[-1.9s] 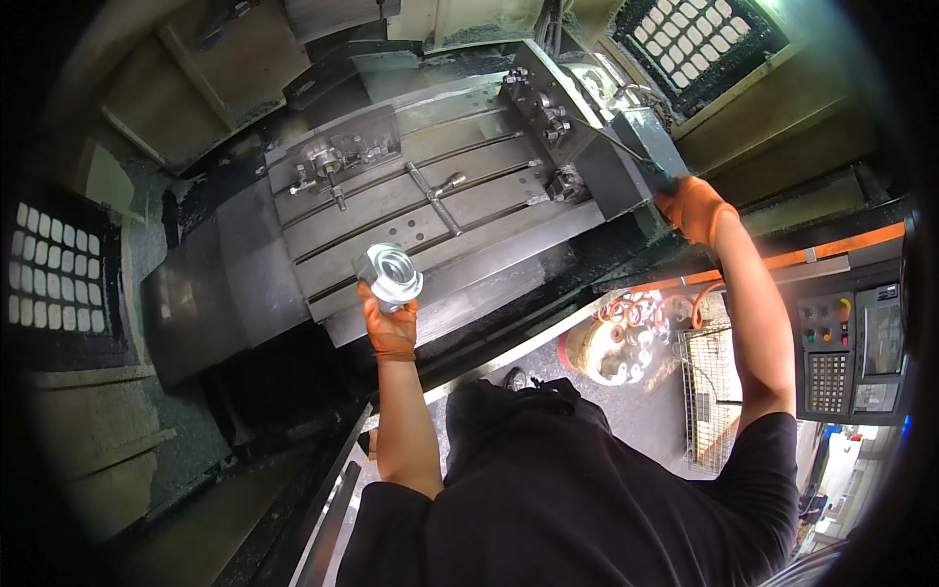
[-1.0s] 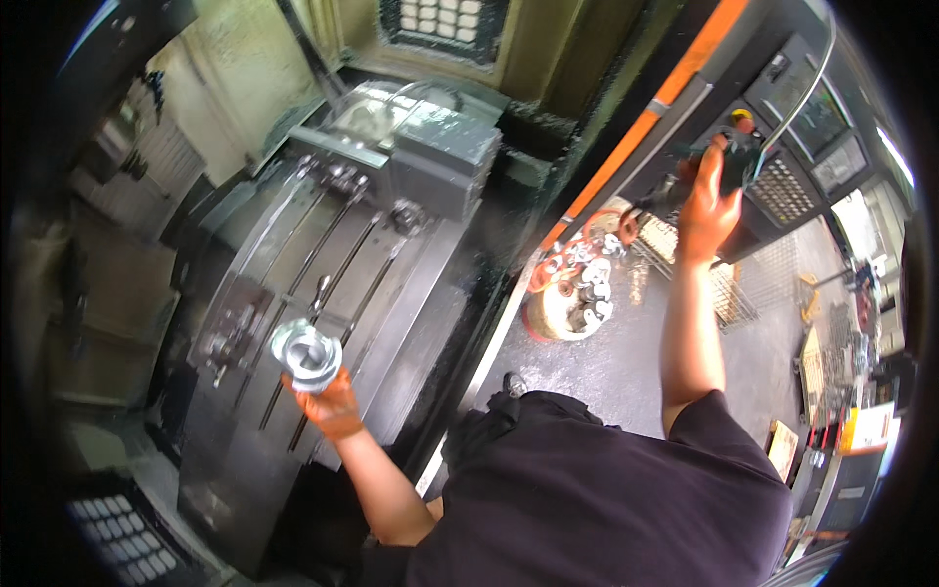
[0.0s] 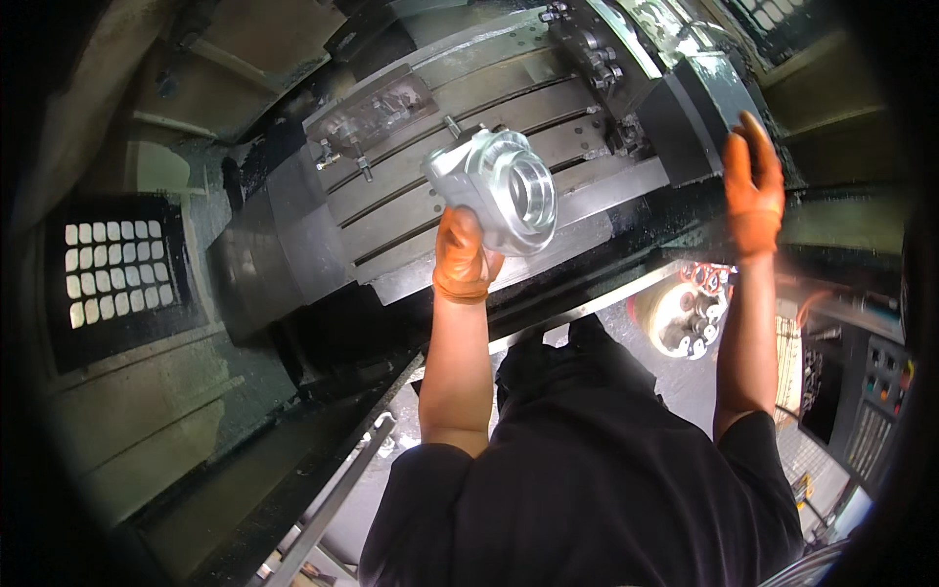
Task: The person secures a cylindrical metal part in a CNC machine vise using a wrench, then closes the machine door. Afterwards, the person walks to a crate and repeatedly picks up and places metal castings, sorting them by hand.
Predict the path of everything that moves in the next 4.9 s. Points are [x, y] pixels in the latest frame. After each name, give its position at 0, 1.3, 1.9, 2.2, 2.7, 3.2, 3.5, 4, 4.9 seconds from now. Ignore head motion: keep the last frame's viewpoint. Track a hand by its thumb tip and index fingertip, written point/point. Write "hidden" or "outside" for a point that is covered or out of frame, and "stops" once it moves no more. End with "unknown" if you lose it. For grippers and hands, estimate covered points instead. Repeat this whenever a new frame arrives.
cylindrical metal casting: [499, 191] [566, 40] [572, 45] [569, 43] [580, 45] [591, 53] [594, 52] [591, 50] [586, 49]
left hand: [465, 216]/[486, 149] [585, 58]/[560, 27] [585, 67]/[558, 32] [569, 73]/[555, 26] [581, 27]/[572, 18] [572, 6]/[567, 23] [570, 7]/[565, 14] [560, 15]/[562, 34] outside/[567, 22]
right hand: [737, 138]/[744, 116] [615, 29]/[623, 13] [605, 53]/[602, 17] [609, 92]/[579, 41] [624, 98]/[584, 43] stops

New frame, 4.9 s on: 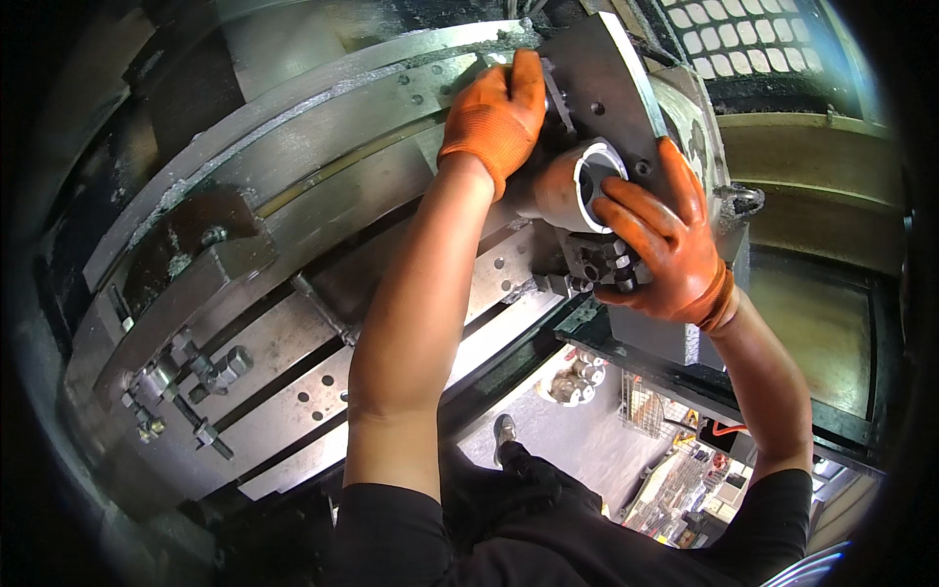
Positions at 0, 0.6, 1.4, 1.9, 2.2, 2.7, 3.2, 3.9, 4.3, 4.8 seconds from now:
cylindrical metal casting: [578, 186] [570, 180] [560, 168] [568, 177] stops
left hand: [528, 54]/[524, 91] [542, 79]/[512, 97] [590, 255]/[586, 206] [623, 261]/[599, 219] [620, 264]/[574, 226] [617, 265]/[579, 223] [593, 251]/[588, 235] [606, 258]/[589, 242] [599, 265]/[584, 233] [600, 260]/[593, 234]
right hand: [622, 285]/[605, 208] [625, 279]/[601, 201] [610, 251]/[595, 178] [605, 263]/[604, 173] [607, 261]/[602, 173] [614, 250]/[596, 174] [621, 245]/[590, 179] [627, 243]/[600, 177] [613, 248]/[592, 177] [619, 255]/[593, 190]

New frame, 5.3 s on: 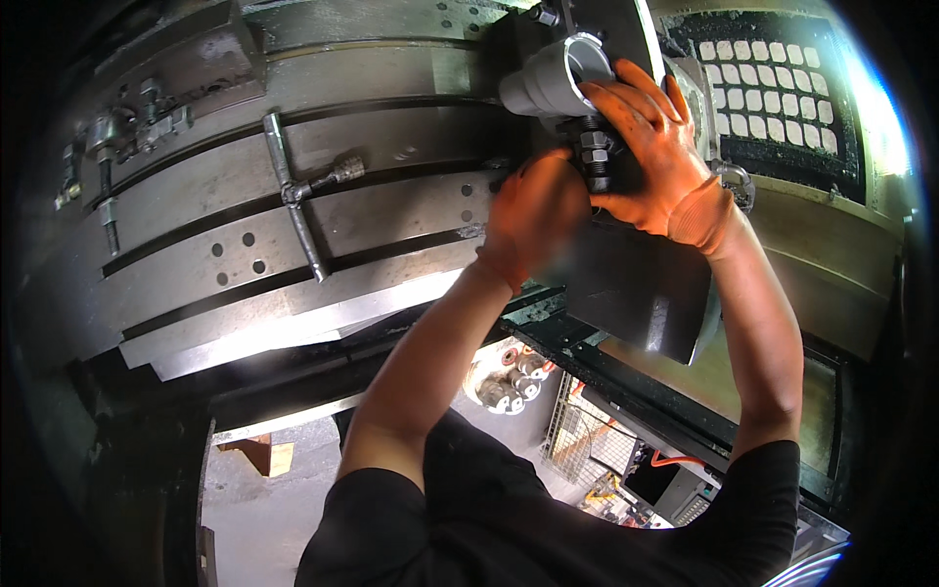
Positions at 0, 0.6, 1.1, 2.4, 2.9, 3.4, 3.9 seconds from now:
T-handle socket wrench: [295, 192] [295, 192] [304, 190] [504, 187] [491, 181] [421, 64] outside
left hand: [580, 206]/[576, 164] [603, 211]/[591, 196] [348, 194]/[301, 175] [519, 170]/[512, 168] [513, 192]/[489, 154] [434, 59]/[439, 65] outside
right hand: [601, 186]/[587, 93] [603, 203]/[593, 93] [588, 165]/[581, 78] [592, 168]/[584, 94] [570, 187]/[575, 84] [573, 196]/[578, 98] [570, 201]/[571, 105]

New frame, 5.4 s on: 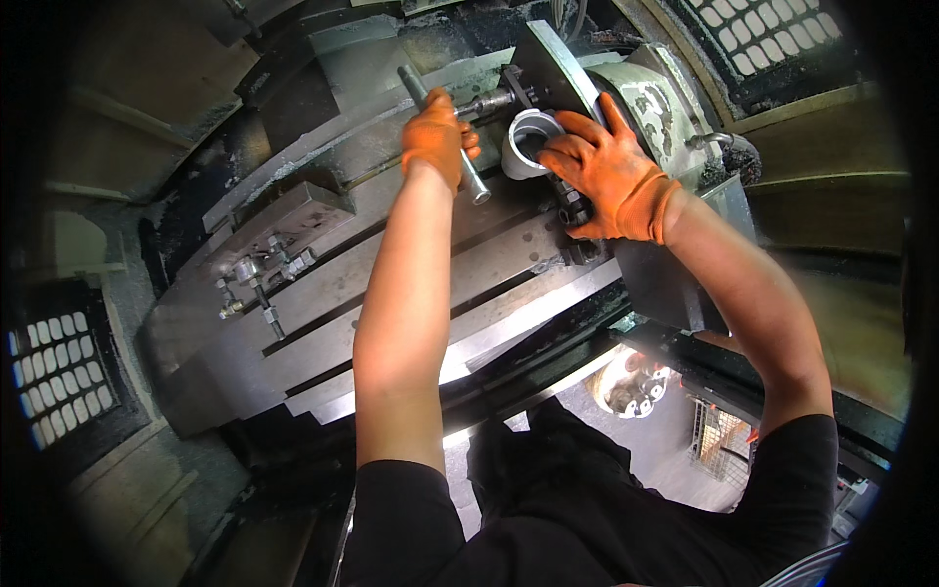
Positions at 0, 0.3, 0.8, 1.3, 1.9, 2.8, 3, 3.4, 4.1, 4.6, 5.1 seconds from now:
T-handle socket wrench: [445, 125] [450, 123] [448, 122] [440, 212] [512, 238] [507, 238] [509, 235] [507, 232] [354, 343] [361, 350] [361, 350]
left hand: [446, 87]/[454, 114] [471, 95]/[455, 109] [461, 125]/[437, 117] [461, 201]/[451, 201] [534, 226]/[536, 241] [517, 237]/[488, 225] [521, 231]/[487, 208] [518, 228]/[484, 204] [369, 342]/[349, 337] [426, 261]/[387, 236] [525, 148]/[511, 135]
right hand: [577, 224]/[548, 152] [577, 224]/[547, 151] [577, 227]/[549, 155] [579, 213]/[547, 140] [575, 212]/[542, 138] [572, 209]/[540, 135] [576, 208]/[542, 135] [571, 206]/[540, 131] [561, 275]/[578, 244] [593, 198]/[536, 202] [582, 196]/[555, 188]

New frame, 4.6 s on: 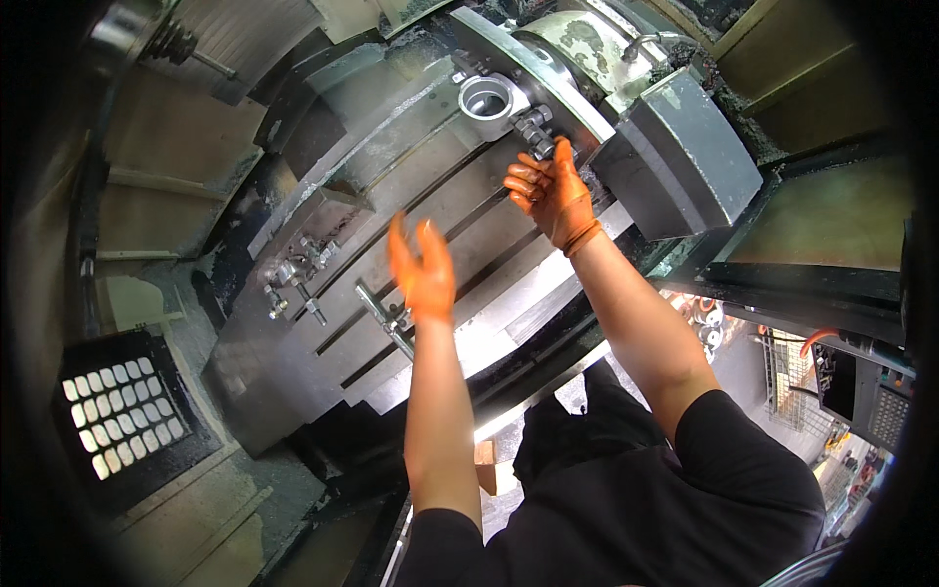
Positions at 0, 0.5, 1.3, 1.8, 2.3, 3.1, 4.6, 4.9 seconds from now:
T-handle socket wrench: [392, 323] [392, 323] [392, 323] [386, 327] [415, 364] [611, 467] [428, 585] outside
left hand: [431, 229]/[397, 218] [486, 112]/[479, 107] [462, 77]/[472, 73] [404, 329]/[380, 327] [409, 354]/[401, 343] [585, 448]/[582, 429] [420, 543]/[404, 547] outside
right hand: [565, 137]/[519, 157] [557, 140]/[536, 142] [546, 142]/[523, 143] [608, 230]/[583, 231] [763, 370]/[773, 357] [864, 364]/[880, 352] [813, 357]/[822, 341] [829, 300]/[833, 270]

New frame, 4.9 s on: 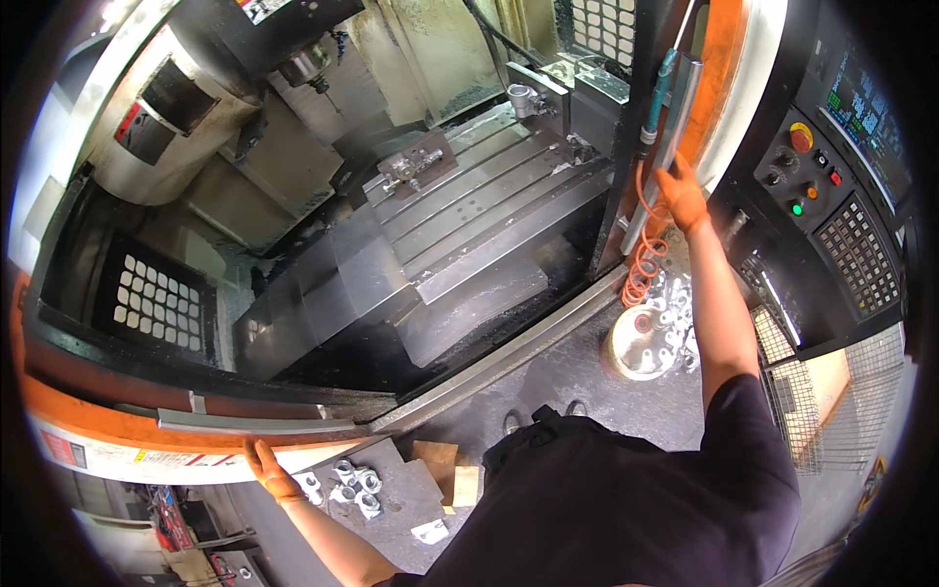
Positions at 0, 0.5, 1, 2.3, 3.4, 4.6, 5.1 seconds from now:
orange-trimmed sliding machine door: [198, 430] [177, 437] [167, 415] [197, 288] hidden hidden hidden
orange-trimmed sliding machine door: [690, 110] [686, 104] [650, 119] [541, 166] [546, 88] [546, 88] hidden
left hand: [263, 444]/[248, 439] [266, 444]/[251, 429] [276, 410]/[270, 399] [457, 304]/[445, 294] [535, 428]/[530, 409] [643, 432]/[644, 424] [693, 441]/[693, 437]
right hand: [662, 170]/[664, 156] [645, 155]/[645, 148] [597, 183]/[597, 178] [459, 288]/[473, 272] [607, 517]/[609, 513] [611, 569]/[610, 568] [677, 572]/[673, 572]

